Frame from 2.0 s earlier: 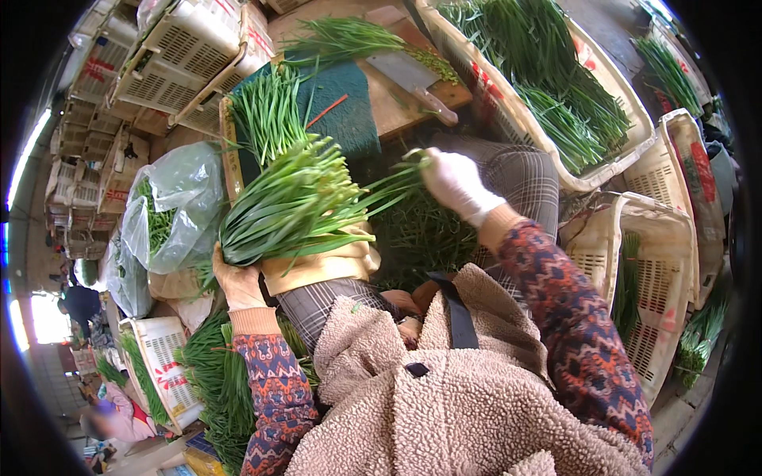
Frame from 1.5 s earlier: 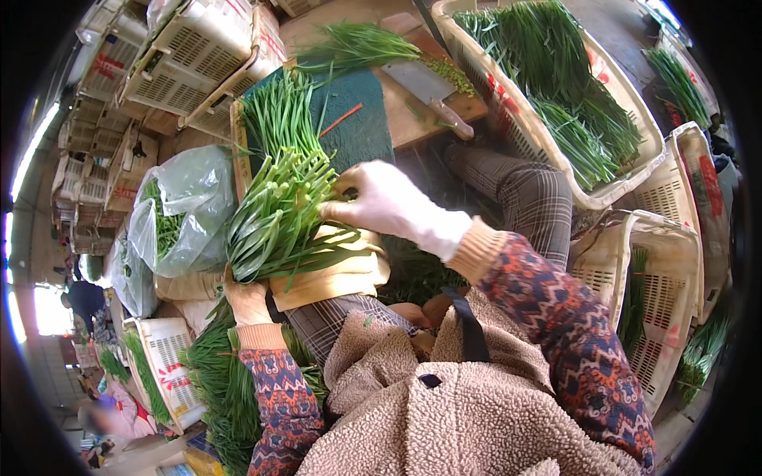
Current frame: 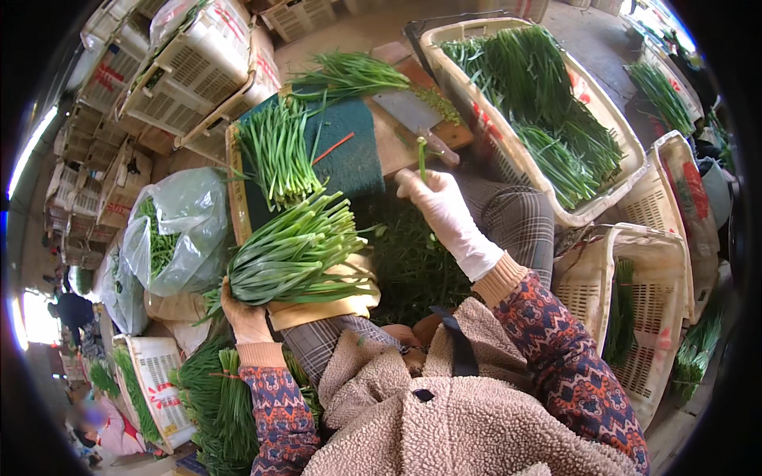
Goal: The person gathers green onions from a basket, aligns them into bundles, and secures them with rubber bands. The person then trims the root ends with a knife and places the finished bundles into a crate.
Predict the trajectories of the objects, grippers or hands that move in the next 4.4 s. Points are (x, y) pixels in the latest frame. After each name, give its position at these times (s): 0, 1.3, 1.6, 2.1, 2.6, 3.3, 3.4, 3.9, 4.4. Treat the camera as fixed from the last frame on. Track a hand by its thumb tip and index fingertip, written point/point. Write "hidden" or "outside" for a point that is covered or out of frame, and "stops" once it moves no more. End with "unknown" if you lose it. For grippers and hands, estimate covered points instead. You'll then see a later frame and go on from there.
bunch of green onions: (293, 252) (273, 251) (284, 244) (273, 249) (278, 257) (275, 255) (279, 261) (276, 282) (291, 276)
left hand: (225, 275)/(236, 259) (223, 286)/(231, 269) (227, 280)/(235, 266) (227, 285)/(235, 270) (221, 287)/(230, 273) (220, 289)/(230, 273) (222, 288)/(232, 270) (209, 284)/(220, 263) (192, 263)/(200, 239)
right hand: (391, 185)/(394, 191) (351, 225)/(365, 215) (359, 190)/(359, 199) (350, 214)/(350, 227) (376, 253)/(381, 255) (353, 288)/(364, 282) (373, 281)/(382, 277) (337, 236)/(332, 240) (329, 245)/(330, 240)

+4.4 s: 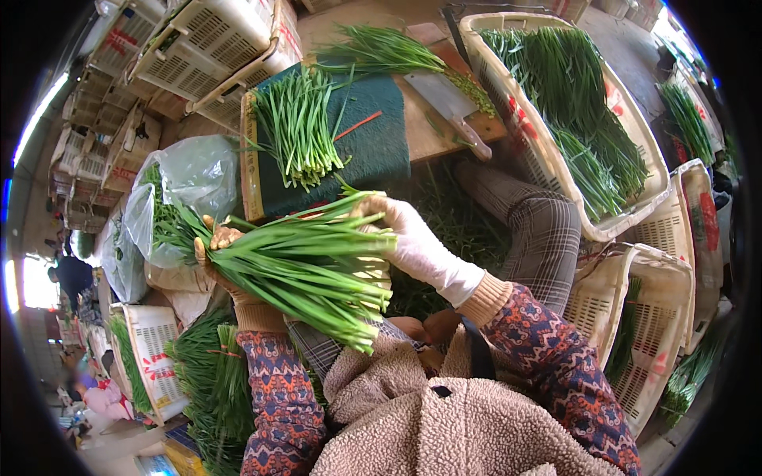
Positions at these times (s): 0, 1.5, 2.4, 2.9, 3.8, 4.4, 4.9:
bunch of green onions: (304, 262) (309, 258) (304, 271) (305, 259) (302, 248) (296, 247) (294, 220)
left hand: (197, 242)/(208, 217) (200, 246)/(204, 228) (197, 253)/(202, 233) (197, 246)/(205, 227) (204, 231)/(213, 215) (199, 244)/(205, 225) (203, 237)/(211, 225)
right hand: (352, 238)/(352, 231) (401, 196)/(395, 208) (428, 203)/(428, 210) (392, 243)/(390, 238) (377, 185)/(376, 186) (359, 270)/(350, 268) (370, 264)/(375, 246)

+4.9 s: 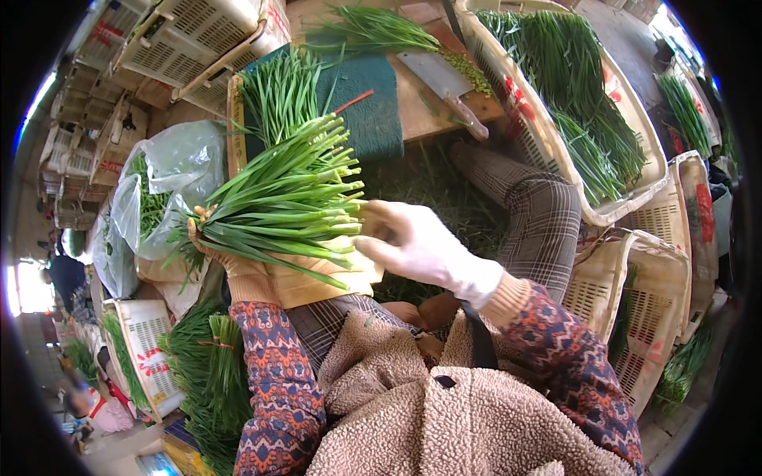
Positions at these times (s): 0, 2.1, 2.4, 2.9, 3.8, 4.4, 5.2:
bunch of green onions: (283, 202) (280, 195) (251, 171) (269, 135) (255, 149) (431, 118) (374, 144)
left hand: (189, 225)/(197, 211) (177, 178)/(191, 170) (154, 183)/(173, 165) (160, 145)/(186, 130) (152, 146)/(175, 134) (465, 50)/(443, 45) (400, 211)/(407, 205)
right hand: (365, 246)/(370, 227) (385, 189)/(389, 180) (450, 217)/(454, 214) (351, 145)/(337, 143) (468, 204)/(460, 211) (423, 180)/(400, 139) (408, 156)/(397, 168)

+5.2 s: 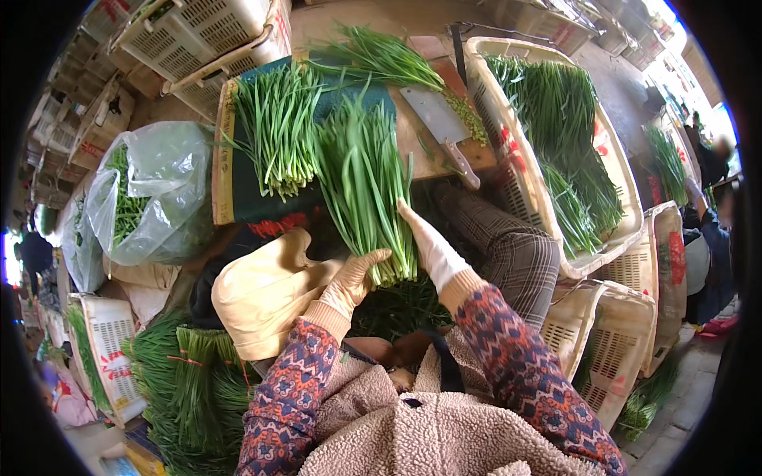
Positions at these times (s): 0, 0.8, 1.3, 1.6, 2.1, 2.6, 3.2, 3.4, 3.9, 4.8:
bunch of green onions: (367, 184) (381, 192) (385, 192) (421, 178) (418, 172) (378, 183) (371, 229) (368, 232) (365, 236) (363, 275)
left hand: (386, 255)/(392, 248) (406, 276)/(402, 263) (394, 280)/(391, 261) (372, 264)/(357, 215) (357, 242)/(341, 190) (272, 219)/(307, 175) (259, 252)/(296, 212) (260, 255)/(299, 216) (257, 257)/(295, 224) (244, 268)/(284, 250)
right hand: (400, 202)/(386, 209) (402, 248)/(385, 252) (401, 263)/(394, 266) (393, 240)/(397, 227) (372, 276)/(359, 250) (416, 244)/(417, 216) (422, 236)/(420, 207) (408, 248)/(406, 209) (419, 241)/(419, 214) (434, 204)/(431, 198)

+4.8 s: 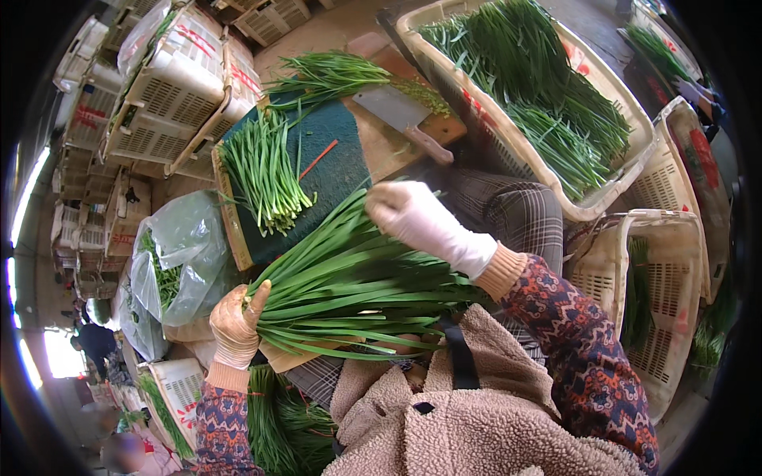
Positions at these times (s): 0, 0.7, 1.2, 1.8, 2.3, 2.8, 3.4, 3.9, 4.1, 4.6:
bunch of green onions: (351, 283) (404, 116) (248, 122) (248, 167) (261, 169) stops
red twist tie: (317, 159) (317, 159) (317, 159) (317, 159) (317, 159) (317, 159) (317, 159) (315, 174) (265, 207) (315, 151)
left hand: (250, 303)/(267, 282) (427, 235)/(371, 174) (254, 219)/(253, 214) (249, 182)/(278, 186) (284, 169)/(267, 193) (298, 184)/(258, 194) (292, 186)/(256, 199) (250, 201)/(266, 201) (263, 212)/(266, 210) (277, 202)/(278, 199)
right hand: (374, 202)/(373, 196) (399, 180)/(393, 164) (252, 154)/(265, 149) (251, 188)/(274, 148) (277, 196)/(290, 175) (276, 165)/(281, 160) (347, 156)/(337, 138) (306, 169)/(307, 168) (304, 158)/(301, 158) (303, 148)/(305, 151)

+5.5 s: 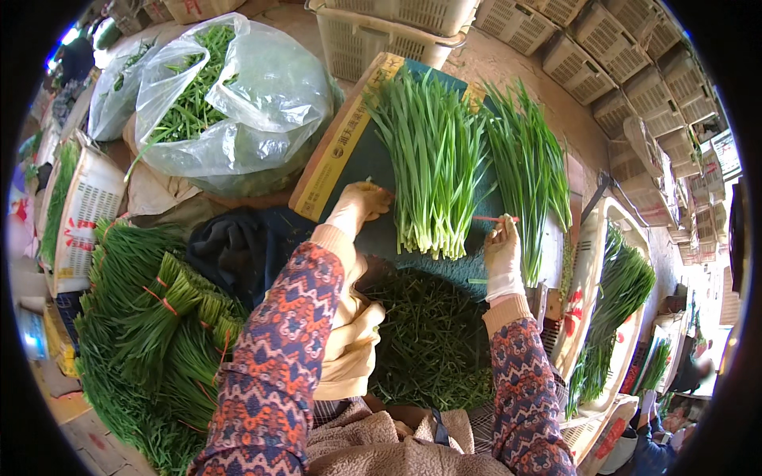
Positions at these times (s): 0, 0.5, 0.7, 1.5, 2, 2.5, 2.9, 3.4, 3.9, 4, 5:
bunch of green onions: (433, 164) (434, 166) (430, 180) (431, 179) (432, 182) (429, 185) (428, 184) (427, 185) (424, 186) (419, 183) (421, 180)
red twist tie: (488, 219) (460, 216) (446, 215) (392, 211) (399, 224) (406, 225) (410, 231) (409, 225) (407, 221) (395, 226) (387, 223)
left hand: (384, 189)/(386, 194) (396, 190)/(399, 192) (375, 198)/(379, 202) (389, 204)/(386, 209) (394, 229)/(390, 230) (399, 226)/(397, 224) (400, 228)/(396, 212) (404, 230)/(405, 226) (399, 222)/(399, 212) (396, 221)/(391, 205) (374, 218)/(369, 205)
right hand: (510, 216)/(505, 215) (411, 222)/(415, 214) (400, 238)/(397, 224) (410, 224)/(406, 212) (408, 227)/(409, 216) (423, 232)/(415, 212) (420, 232)/(415, 208) (411, 229)/(409, 209) (416, 231)/(418, 223) (402, 230)/(403, 221) (396, 227)/(395, 220)

